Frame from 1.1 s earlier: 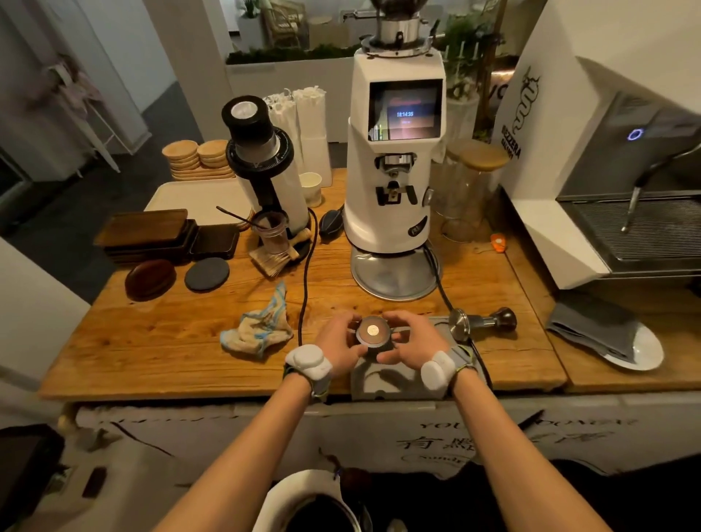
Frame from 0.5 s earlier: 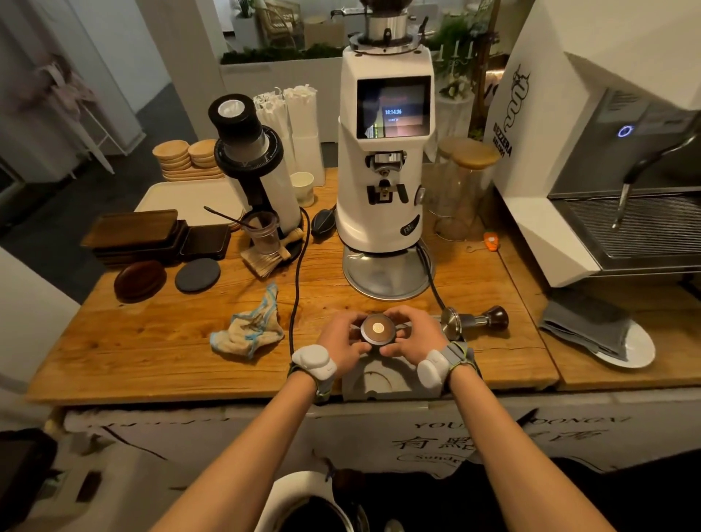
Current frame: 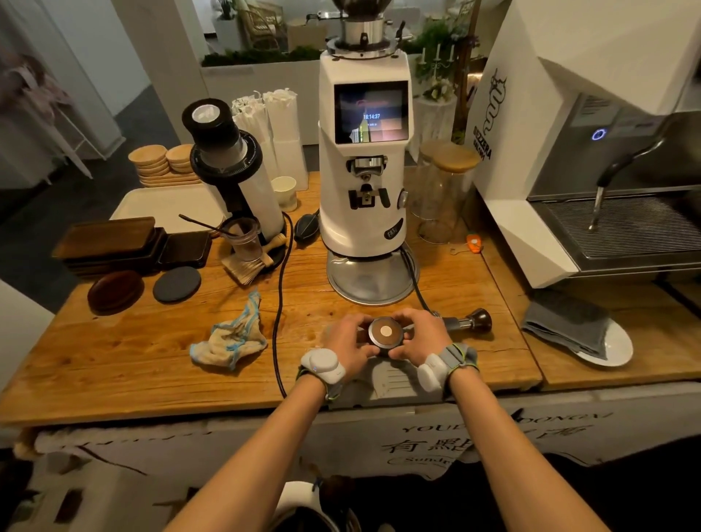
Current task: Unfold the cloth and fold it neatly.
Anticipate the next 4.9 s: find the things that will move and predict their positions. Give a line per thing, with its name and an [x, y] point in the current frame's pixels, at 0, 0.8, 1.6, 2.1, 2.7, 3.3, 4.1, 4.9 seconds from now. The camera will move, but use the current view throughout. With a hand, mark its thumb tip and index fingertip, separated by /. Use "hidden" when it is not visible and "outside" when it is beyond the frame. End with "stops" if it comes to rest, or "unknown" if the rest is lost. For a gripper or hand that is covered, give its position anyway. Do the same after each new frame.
metal tamper with dark wooden handle: [464, 324] [464, 324] [471, 321] [461, 314] [433, 327] [429, 330] stops
beige cloth with blue trim: [232, 339] [232, 339] [232, 339] [232, 339] [232, 339] [232, 339] [241, 335] [206, 324]
left hand: [380, 350]/[374, 320] [437, 312]/[425, 293] [460, 311]/[456, 305] [455, 323]/[451, 314] [436, 327]/[432, 312] [422, 330]/[421, 310] [227, 330]/[223, 316] [181, 291]/[166, 311]
right hand: [389, 355]/[390, 318] [459, 299]/[457, 291] [477, 313]/[478, 312] [468, 302]/[467, 293] [429, 300]/[433, 289] [419, 303]/[426, 293] [243, 326]/[258, 321] [240, 298]/[256, 313]

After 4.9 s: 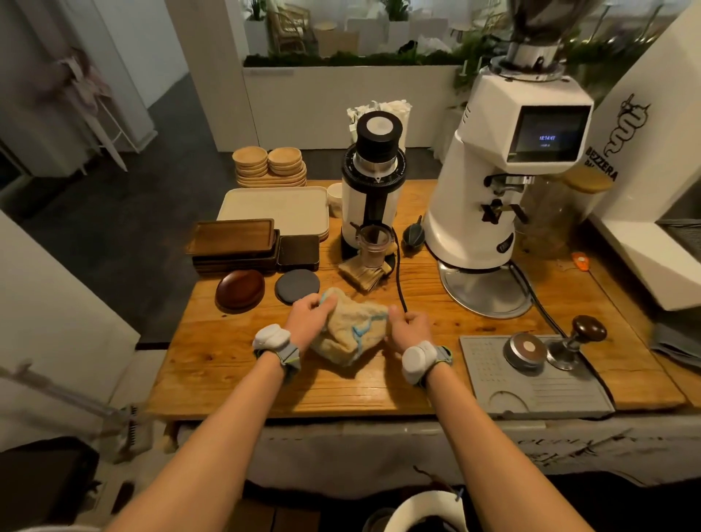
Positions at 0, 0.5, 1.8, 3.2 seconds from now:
beige cloth with blue trim: [350, 328] [331, 339] [336, 336] [349, 337]
left hand: [335, 295]/[326, 315] [336, 296]/[325, 315] [305, 308]/[291, 282] [325, 312]/[318, 333]
right hand: [390, 305]/[396, 320] [347, 327]/[390, 342] [392, 312]/[380, 308] [360, 334]/[356, 327]

